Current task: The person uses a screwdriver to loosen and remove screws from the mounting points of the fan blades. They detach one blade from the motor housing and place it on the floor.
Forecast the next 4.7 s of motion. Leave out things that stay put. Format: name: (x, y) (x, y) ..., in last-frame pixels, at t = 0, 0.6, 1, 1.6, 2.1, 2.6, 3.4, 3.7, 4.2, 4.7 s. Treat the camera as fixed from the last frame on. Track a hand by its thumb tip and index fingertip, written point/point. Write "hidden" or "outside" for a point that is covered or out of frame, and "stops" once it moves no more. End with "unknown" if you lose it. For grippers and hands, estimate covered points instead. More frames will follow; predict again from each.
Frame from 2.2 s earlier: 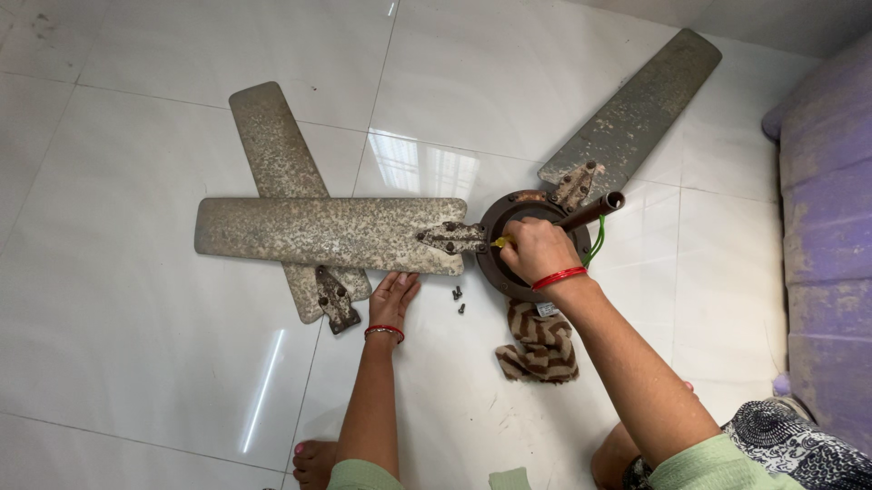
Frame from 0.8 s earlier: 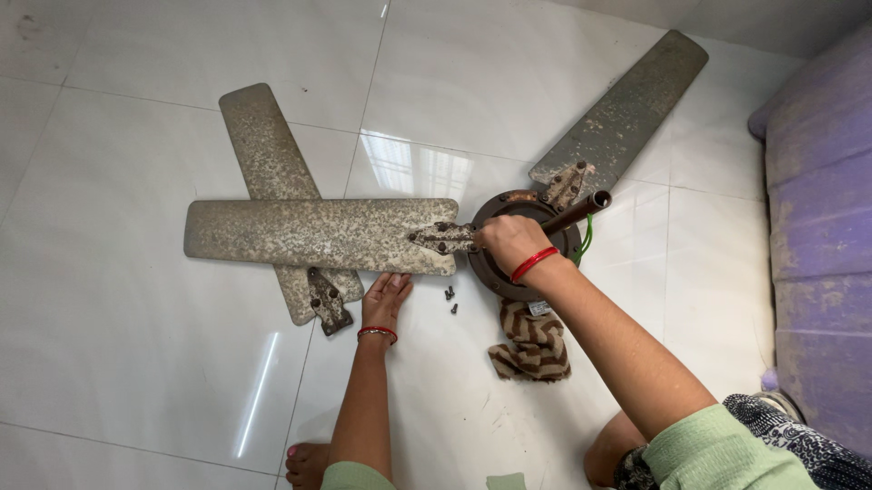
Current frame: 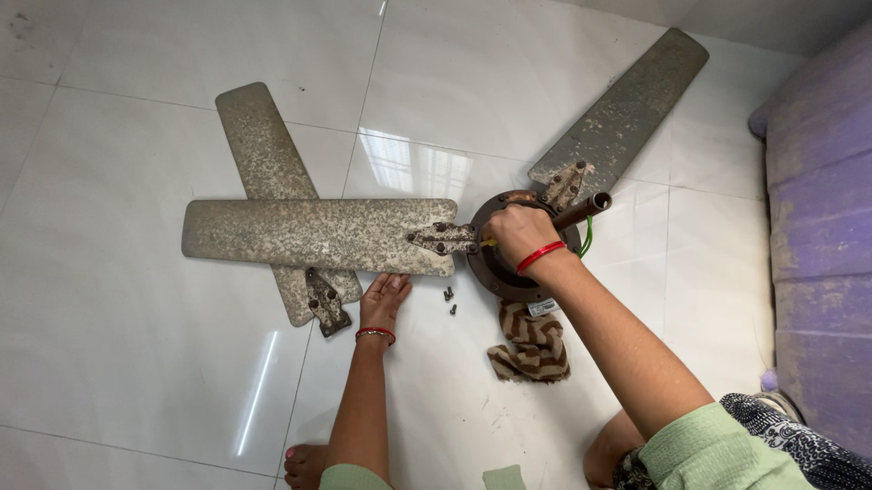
right hand: (503, 231)/(487, 234) (485, 246)/(488, 242) (481, 240)/(469, 237) (496, 234)/(485, 231) (495, 240)/(494, 236) (495, 239)/(493, 234) (493, 241)/(488, 242) (493, 242)/(501, 247) (492, 240)/(494, 244) (490, 241)/(479, 239)

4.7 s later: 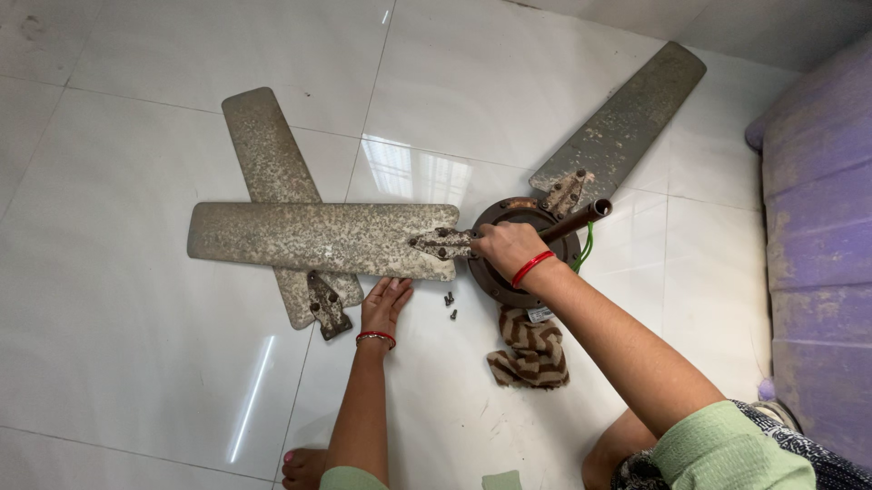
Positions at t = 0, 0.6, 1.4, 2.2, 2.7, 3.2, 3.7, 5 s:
right hand: (492, 247)/(480, 245) (492, 248)/(506, 253) (495, 250)/(486, 251) (501, 247)/(500, 248) (491, 245)/(491, 249) (490, 262)/(497, 251) stops

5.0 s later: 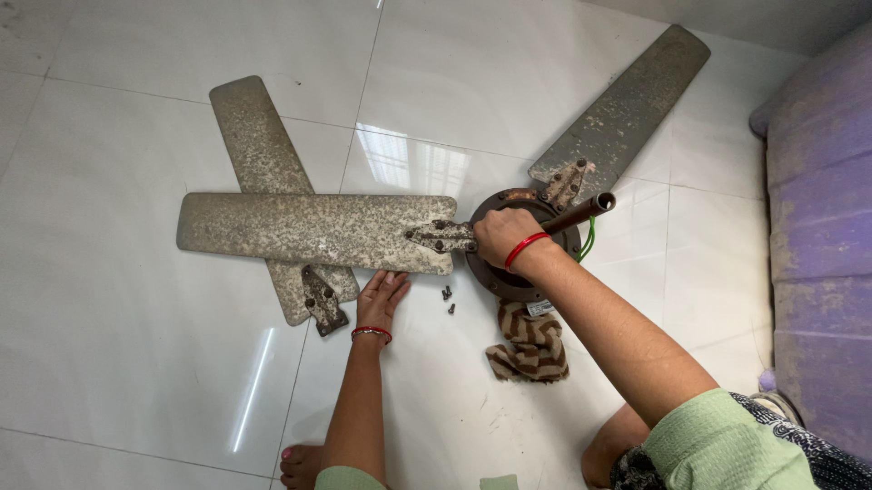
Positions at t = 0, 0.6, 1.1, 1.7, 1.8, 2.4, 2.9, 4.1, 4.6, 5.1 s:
right hand: (493, 239)/(496, 246) (486, 238)/(485, 239) (499, 240)/(497, 243) (499, 243)/(491, 246) (500, 245)/(488, 245) (487, 244)/(497, 249) (491, 243)/(501, 241) (498, 231)/(488, 232) (492, 231)/(497, 230) (494, 235)/(477, 236)

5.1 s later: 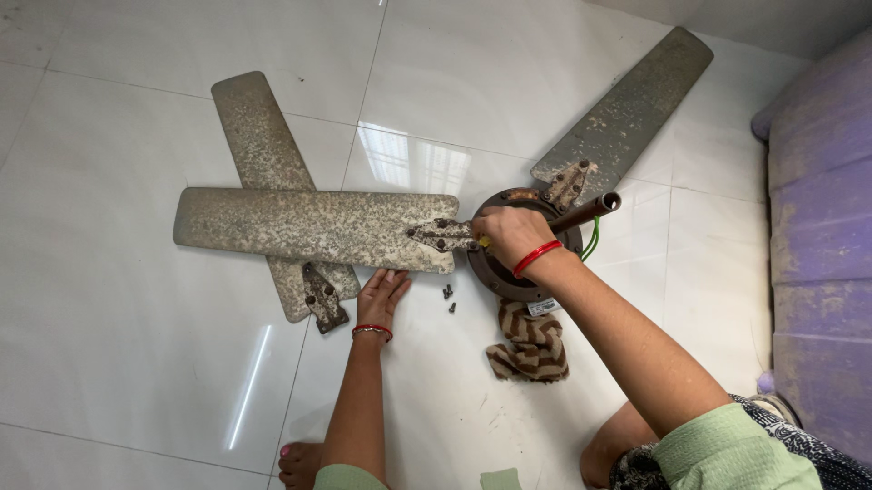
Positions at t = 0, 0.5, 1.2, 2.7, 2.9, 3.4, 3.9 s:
yellow screwdriver: (482, 241) (478, 242) (460, 292) (477, 323) stops
right hand: (494, 233)/(478, 234) (490, 233)/(490, 237) (482, 307)/(481, 301) (482, 242)/(478, 242) (471, 251)/(479, 240) (485, 242)/(480, 241) (479, 242)/(482, 242)

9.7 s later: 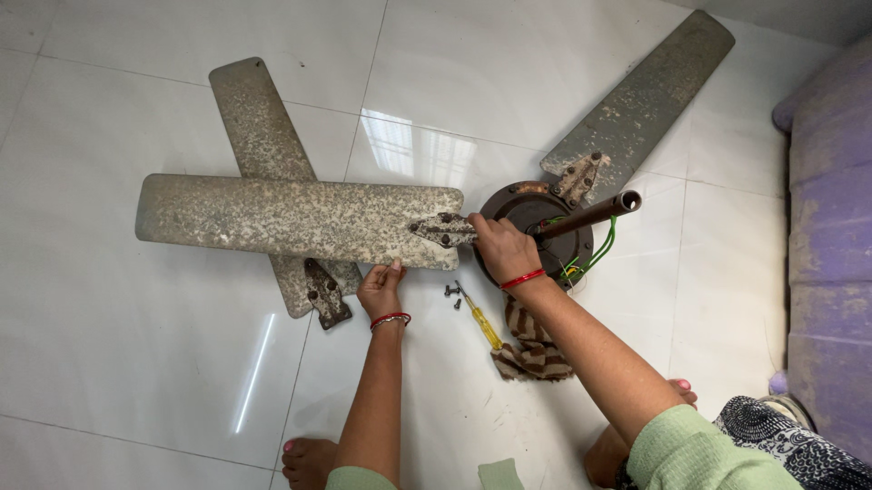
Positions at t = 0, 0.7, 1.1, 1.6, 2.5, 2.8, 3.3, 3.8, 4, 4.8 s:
speckled grey fan blade: (304, 216) (310, 217) (316, 221) (318, 217) (319, 188) (277, 188) (273, 183) (291, 169) (301, 167) (313, 185)
speckled grey fan blade: (275, 166) (275, 166) (275, 166) (275, 166) (275, 166) (275, 166) (295, 155) (315, 215) (324, 240) (350, 313)
left hand: (398, 260)/(399, 267) (396, 260)/(396, 267) (391, 260)/(392, 266) (390, 256)/(391, 262) (347, 242)/(347, 240) (279, 250)/(282, 254) (297, 258)/(256, 247) (330, 251)/(286, 234) (337, 248)/(292, 230) (487, 217)/(465, 197)
right hand: (485, 237)/(475, 219) (479, 238)/(473, 220) (485, 233)/(471, 215) (457, 299)/(451, 296) (449, 277)/(437, 246) (386, 307)/(376, 276) (348, 327)/(347, 272) (353, 322)/(359, 268) (359, 319)/(366, 264) (546, 246)/(595, 254)

